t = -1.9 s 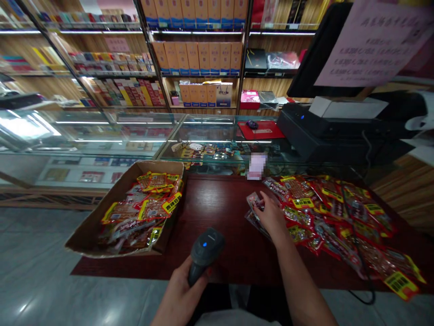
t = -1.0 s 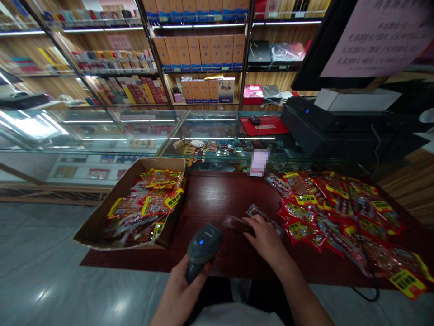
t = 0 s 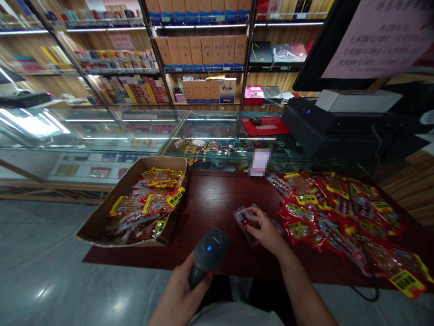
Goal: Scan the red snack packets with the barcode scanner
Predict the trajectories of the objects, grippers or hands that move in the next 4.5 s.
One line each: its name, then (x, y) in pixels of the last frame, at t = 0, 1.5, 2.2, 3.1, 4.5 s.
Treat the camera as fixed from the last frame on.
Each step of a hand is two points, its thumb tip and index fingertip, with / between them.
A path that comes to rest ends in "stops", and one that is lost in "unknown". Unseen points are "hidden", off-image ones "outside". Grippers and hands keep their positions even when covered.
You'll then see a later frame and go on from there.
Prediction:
slim clear snack packet: (245, 224) (141, 185) hidden hidden hidden
slim clear snack packet: (269, 220) (258, 215) (243, 218) (238, 208) hidden
small red snack packet: (299, 213) (299, 213) (299, 213) (299, 213) (248, 215)
right hand: (245, 225)/(243, 212) (265, 226)/(263, 211) (254, 220)/(248, 206) (242, 213)/(241, 211) (255, 222)/(251, 207)

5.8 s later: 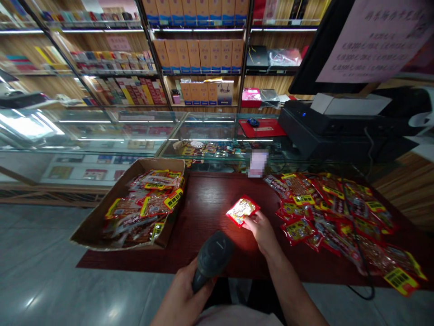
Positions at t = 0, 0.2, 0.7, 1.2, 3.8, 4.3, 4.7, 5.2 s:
dark gray barcode scanner: (215, 254) (213, 257) (202, 250) (211, 244) hidden hidden hidden (208, 240)
small red snack packet: (243, 211) (241, 210) (180, 174) (174, 177) hidden hidden hidden hidden
slim clear snack packet: (277, 186) (277, 186) (277, 186) (277, 186) (274, 182) (254, 201) (242, 212) (242, 211)
left hand: (210, 278)/(215, 280) (208, 280)/(214, 281) (202, 273)/(204, 272) (212, 265)/(214, 266) unknown
right hand: (241, 215)/(244, 210) (239, 215)/(241, 210) (187, 182)/(188, 172) (311, 236)/(288, 218) (280, 191)/(283, 184) (257, 208)/(255, 196) (246, 220)/(245, 206) (246, 220)/(245, 206)

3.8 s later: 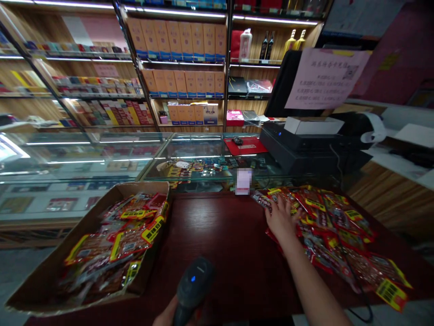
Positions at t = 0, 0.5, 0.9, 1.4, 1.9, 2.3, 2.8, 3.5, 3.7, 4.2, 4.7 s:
dark gray barcode scanner: hidden hidden hidden (194, 279) (198, 281) (199, 286) (188, 306) (200, 273) (199, 273) (208, 277) (207, 285)
slim clear snack packet: (262, 199) (244, 223) (232, 237) (232, 235) (233, 234) (234, 237) (158, 202) hidden hidden hidden hidden
small red snack packet: (294, 255) (294, 255) (294, 255) (294, 255) (294, 255) (294, 255) (294, 255) (292, 248) (293, 247) (228, 224) (227, 225)
right hand: (269, 209)/(270, 201) (248, 231)/(244, 217) (237, 246)/(235, 229) (237, 246)/(235, 229) (238, 247)/(235, 229) (238, 246)/(237, 229) (166, 214)/(178, 186) (299, 255)/(296, 239) (288, 242)/(286, 236) (231, 223)/(228, 222) (231, 223)/(228, 222)

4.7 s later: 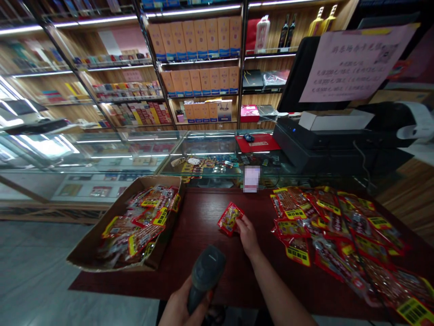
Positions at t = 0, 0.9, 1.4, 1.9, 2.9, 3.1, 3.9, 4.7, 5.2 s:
dark gray barcode scanner: (208, 269) (210, 268) (205, 271) (188, 269) (199, 268) (199, 263) (186, 255) (207, 257) (206, 250)
small red snack packet: (231, 219) (231, 220) (235, 217) (144, 208) stops
long yellow-ended snack packet: (290, 202) (290, 202) (290, 202) (290, 202) (265, 210) (245, 229) (230, 224) stops
left hand: (208, 293)/(211, 289) (211, 294)/(210, 275) (205, 297)/(206, 286) (195, 291)/(192, 285) (200, 290)/(202, 284) (200, 288)/(203, 282) (190, 278)/(191, 273) (209, 281)/(212, 270) (210, 275)/(212, 264)
right hand: (235, 218)/(233, 217) (237, 218)/(233, 217) (239, 216)/(238, 217) (208, 208)/(204, 202) (258, 226)/(257, 217) (245, 243)/(239, 231) (239, 224)/(240, 220) (239, 230)/(234, 221) (239, 228)/(236, 220)

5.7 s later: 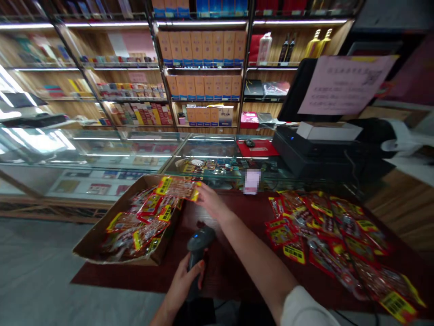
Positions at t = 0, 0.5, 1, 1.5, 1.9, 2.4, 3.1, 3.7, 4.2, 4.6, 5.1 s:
dark gray barcode scanner: (200, 243) (202, 239) (203, 238) (220, 245) (228, 247) (224, 244) (225, 251) (238, 259) (242, 271) (238, 267) (230, 252)
long yellow-ended snack packet: (178, 188) (163, 198) stops
small red snack packet: (281, 234) (278, 229) (263, 223) (243, 222) (242, 221) (244, 216) (251, 216) (250, 219) (251, 220) (252, 221) (248, 220)
left hand: (205, 258)/(207, 251) (206, 256)/(208, 250) (208, 254)/(209, 250) (223, 265)/(224, 260) (228, 264)/(230, 251) (224, 267)/(226, 265) (224, 275)/(228, 266) (242, 283)/(236, 259) (251, 296)/(249, 287) (245, 294)/(244, 285) (229, 273)/(232, 269)
right hand: (198, 189)/(197, 182) (278, 233)/(281, 218) (266, 226)/(268, 223) (253, 224)/(251, 220) (252, 223)/(249, 217) (255, 222)/(255, 219) (253, 223)/(252, 221) (251, 227)/(249, 222) stops

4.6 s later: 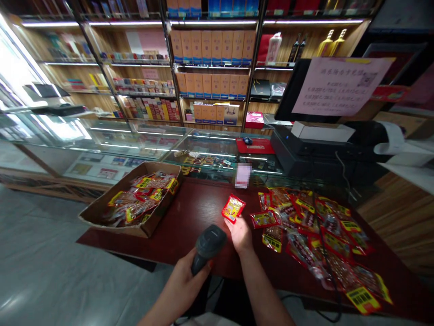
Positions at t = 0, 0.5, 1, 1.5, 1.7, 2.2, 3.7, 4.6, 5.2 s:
dark gray barcode scanner: (210, 243) (207, 232) (193, 233) (186, 228) (190, 228) (190, 232) (183, 232) (185, 232) (185, 229)
small red snack packet: (233, 209) (231, 209) (222, 204) (148, 178) hidden hidden hidden hidden hidden
small red snack packet: (264, 219) (264, 219) (264, 219) (264, 219) (258, 219) (228, 206) (163, 176) (133, 193) (133, 193)
long yellow-ended snack packet: (273, 235) (273, 235) (273, 235) (273, 235) (273, 235) (273, 235) (273, 235) (237, 231) (220, 210)
left hand: (211, 263)/(213, 258) (203, 248)/(207, 246) (193, 246)/(194, 246) (190, 240)/(189, 245) (194, 240)/(192, 244) (192, 246)/(193, 247) (187, 245)/(184, 250) (188, 246)/(188, 249) (186, 243)/(187, 240)
right hand: (237, 216)/(234, 212) (233, 216)/(232, 212) (223, 208)/(223, 205) (210, 199)/(206, 189) (264, 222)/(255, 206) (233, 205)/(230, 205) (175, 182)/(179, 173) (236, 231)/(236, 208) (232, 212)/(231, 210)

